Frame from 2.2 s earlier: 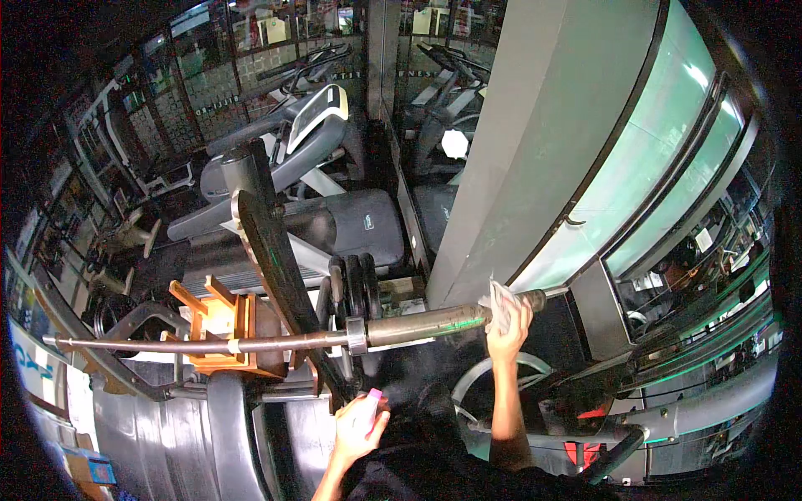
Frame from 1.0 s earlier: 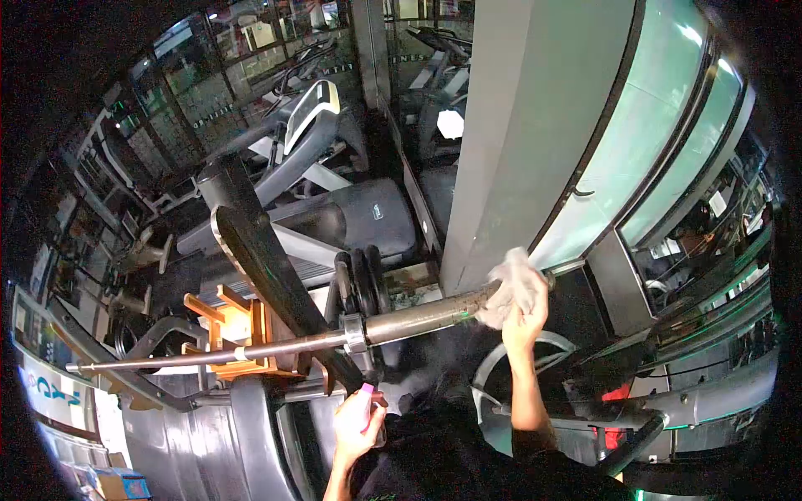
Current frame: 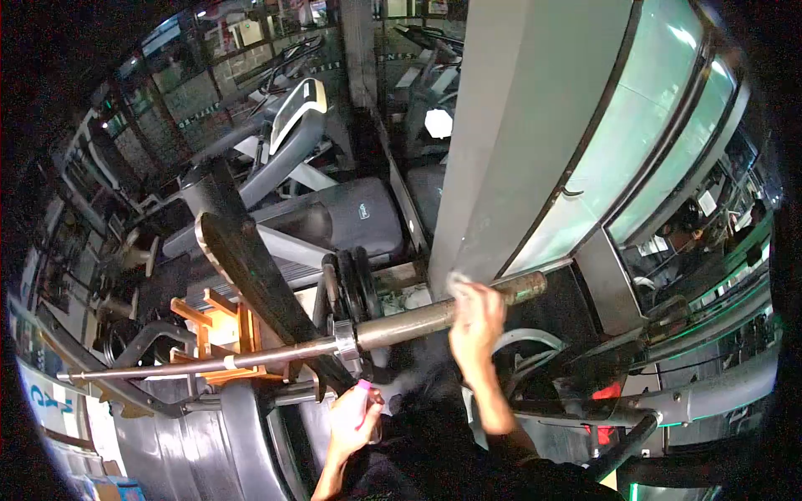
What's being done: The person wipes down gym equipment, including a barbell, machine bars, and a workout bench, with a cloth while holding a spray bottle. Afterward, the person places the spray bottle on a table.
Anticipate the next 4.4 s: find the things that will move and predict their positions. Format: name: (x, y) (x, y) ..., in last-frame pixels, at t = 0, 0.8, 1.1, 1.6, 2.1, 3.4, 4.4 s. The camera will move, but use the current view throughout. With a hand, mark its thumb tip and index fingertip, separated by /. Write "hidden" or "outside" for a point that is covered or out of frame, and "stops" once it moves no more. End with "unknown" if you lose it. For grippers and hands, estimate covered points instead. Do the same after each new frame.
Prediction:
beige cleaning cloth: (461, 293) (449, 294) (378, 325) (428, 300) (492, 278) (501, 308) (490, 305)
spray bottle with pink nozzle: (365, 408) (362, 408) (376, 408) (373, 410) (379, 422) (345, 420) (347, 414)
left hand: (379, 402)/(376, 390) (376, 402)/(372, 389) (390, 405)/(387, 391) (387, 406)/(383, 390) (394, 417)/(389, 402) (345, 417)/(331, 381) (355, 408)/(353, 393)
right hand: (459, 301)/(459, 287) (451, 305)/(445, 290) (393, 341)/(373, 324) (441, 306)/(430, 294) (495, 287)/(492, 273) (496, 317)/(493, 303) (483, 309)/(488, 298)

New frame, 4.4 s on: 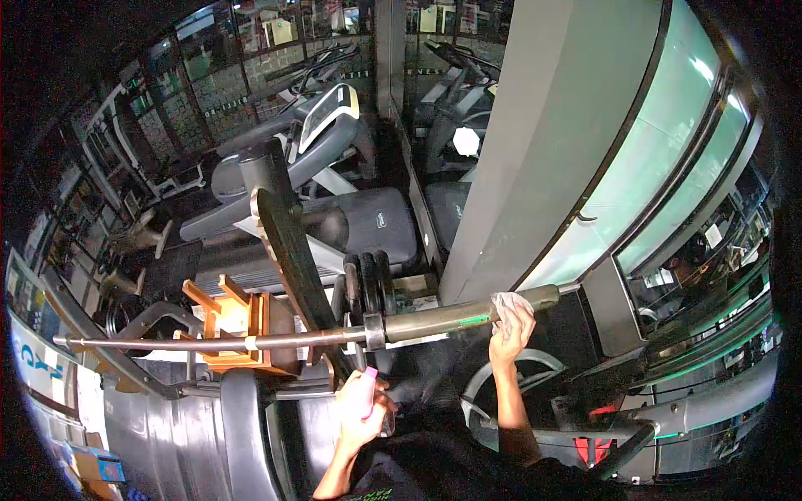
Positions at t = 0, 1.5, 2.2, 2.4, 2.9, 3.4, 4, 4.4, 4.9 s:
beige cleaning cloth: (509, 309) (518, 290) (405, 321) (430, 306) (386, 322) (508, 304) (411, 321) (495, 287) (533, 290)
spray bottle with pink nozzle: (372, 398) (388, 404) (401, 384) (395, 385) (392, 408) (390, 430) (395, 423) (388, 416) (394, 407)
left hand: (379, 393)/(381, 377) (391, 396)/(392, 391) (403, 380)/(404, 369) (398, 380)/(399, 370) (395, 399)/(391, 387) (399, 428)/(396, 420) (398, 417)/(400, 408) (394, 413)/(397, 403) (401, 407)/(406, 395)
right hand: (503, 313)/(508, 303) (513, 294)/(519, 275) (409, 333)/(403, 317) (436, 321)/(427, 306) (393, 335)/(381, 312) (508, 301)/(500, 281) (432, 331)/(413, 316) (508, 301)/(502, 282) (525, 304)/(531, 280)

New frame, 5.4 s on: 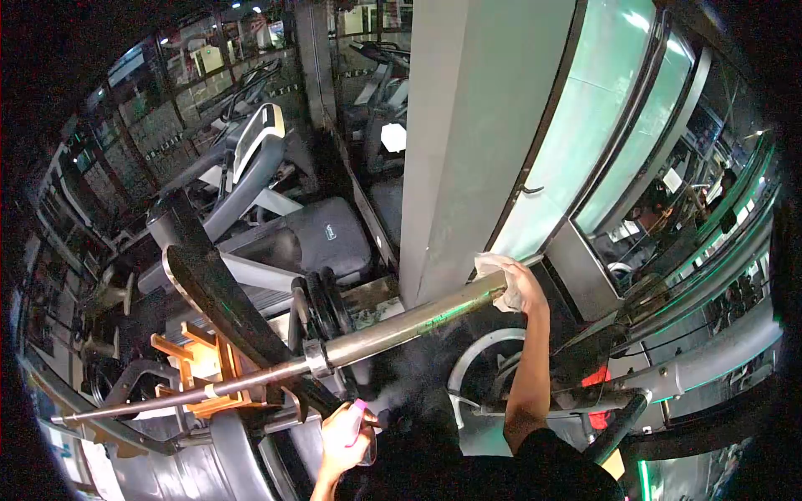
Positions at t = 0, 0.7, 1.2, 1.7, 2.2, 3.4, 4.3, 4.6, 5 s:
beige cleaning cloth: (504, 279) (345, 323) (291, 343) (342, 358) (347, 347) (320, 344) (339, 330) (332, 334) (336, 347)
spray bottle with pink nozzle: (357, 430) (327, 430) (306, 442) (298, 442) (332, 434) (330, 435) stops
left hand: (364, 426)/(370, 415) (333, 428)/(333, 416) (308, 438)/(304, 426) (291, 432)/(288, 425) (326, 425)/(316, 411) (334, 427)/(332, 422) (331, 440)/(326, 429) (332, 434)/(315, 414) (332, 431)/(318, 411)
right hand: (505, 262)/(494, 256) (358, 336)/(347, 310) (295, 340)/(297, 331) (355, 363)/(348, 354) (353, 357)/(344, 336) (340, 352)/(325, 336) (353, 338)/(342, 315) (344, 338)/(333, 321) (355, 361)/(335, 347)

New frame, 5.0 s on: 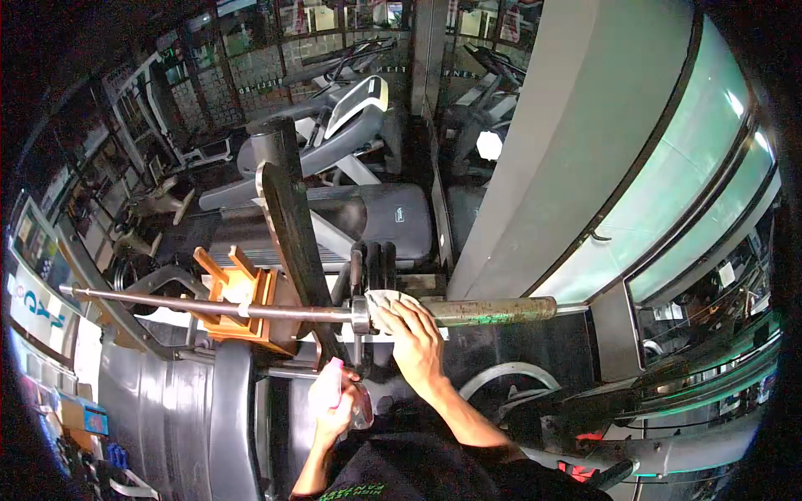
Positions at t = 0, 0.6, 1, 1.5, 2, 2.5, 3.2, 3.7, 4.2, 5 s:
beige cleaning cloth: (386, 308) (399, 305) (513, 293) (409, 316) (386, 321) (395, 305) (365, 349) (361, 386) (369, 450) outside
spray bottle with pink nozzle: (345, 393) (357, 386) (339, 379) (327, 370) (332, 373) (333, 381) (304, 398) (258, 436) (273, 479) outside
left hand: (348, 385)/(345, 361) (362, 379)/(364, 358) (344, 374)/(345, 343) (336, 370)/(335, 346) (339, 369)/(338, 341) (340, 380)/(338, 358) (305, 388)/(308, 389) (266, 429)/(262, 420) (286, 480)/(276, 465) outside
right hand: (397, 327)/(386, 308) (421, 321)/(406, 300) (524, 308)/(517, 288) (427, 329)/(417, 308) (386, 344)/(372, 325) (402, 313)/(403, 292) (372, 356)/(365, 348) (378, 375)/(371, 357) (390, 441)/(378, 425) outside

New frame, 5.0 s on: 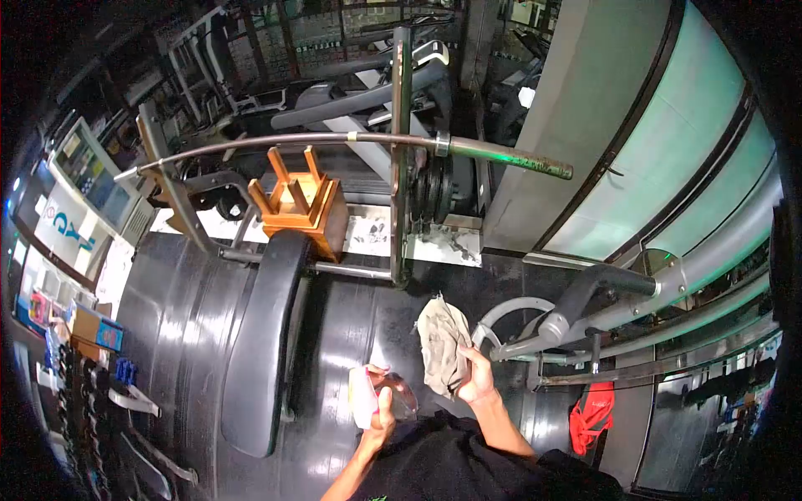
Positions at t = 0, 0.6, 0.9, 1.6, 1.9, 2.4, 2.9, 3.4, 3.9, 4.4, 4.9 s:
beige cleaning cloth: (442, 344) (478, 406) (535, 421) (612, 355) (612, 339) (610, 335) (617, 333) (652, 292) (575, 319) (664, 279) (607, 262)
spray bottle with pink nozzle: (378, 396) (437, 478) outside (564, 409) (568, 384) (591, 362) (619, 354) (620, 374) (571, 423) (577, 415) (571, 418)
left hand: (388, 390)/(389, 383) (464, 482)/(449, 465) outside/(482, 485) (580, 396)/(572, 392) (581, 369)/(571, 369) (599, 351)/(596, 348) (625, 346)/(625, 342) (627, 364)/(628, 360) (581, 408)/(582, 403) (588, 403)/(587, 399) (582, 406)/(581, 400)
right hand: (461, 343)/(447, 328) (494, 402)/(474, 387) (548, 417)/(531, 405) (625, 350)/(616, 336) (623, 337)/(611, 326) (622, 331)/(609, 318) (629, 334)/(618, 320) (642, 306)/(659, 290) (573, 337)/(584, 314) (666, 288)/(678, 266) (613, 264)/(617, 252)

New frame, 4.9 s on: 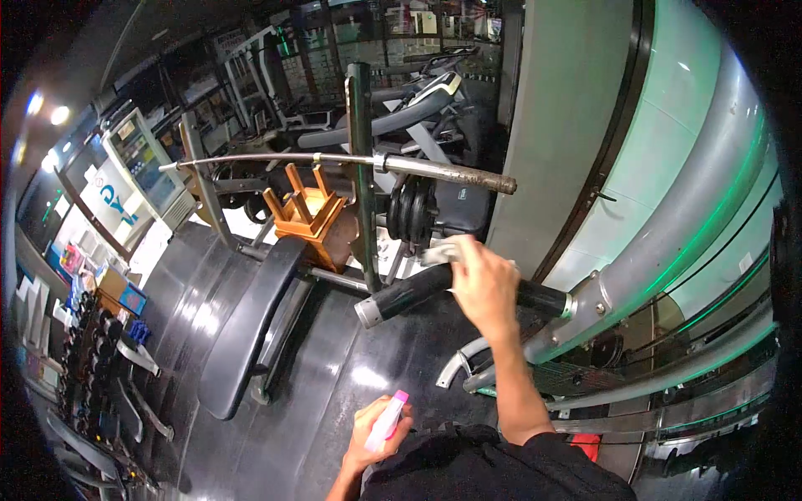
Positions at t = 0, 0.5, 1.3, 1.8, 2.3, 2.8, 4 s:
beige cleaning cloth: (445, 253) (374, 296) (391, 317) (438, 336) (360, 291) (390, 323) (378, 290)
spray bottle with pink nozzle: (387, 422) (391, 424) (378, 430) (373, 424) (370, 430) (372, 436) (360, 421)
left hand: (410, 417)/(407, 408) (414, 419)/(411, 410) (401, 425)/(398, 418) (397, 420)/(394, 413) (394, 424)/(393, 416) (396, 434)/(395, 425) (386, 421)/(387, 416)
right hand: (458, 258)/(461, 243) (364, 323)/(355, 312) (419, 294)/(395, 291) (461, 328)/(446, 316) (365, 291)/(370, 290) (412, 344)/(392, 323) (377, 313)/(378, 287)

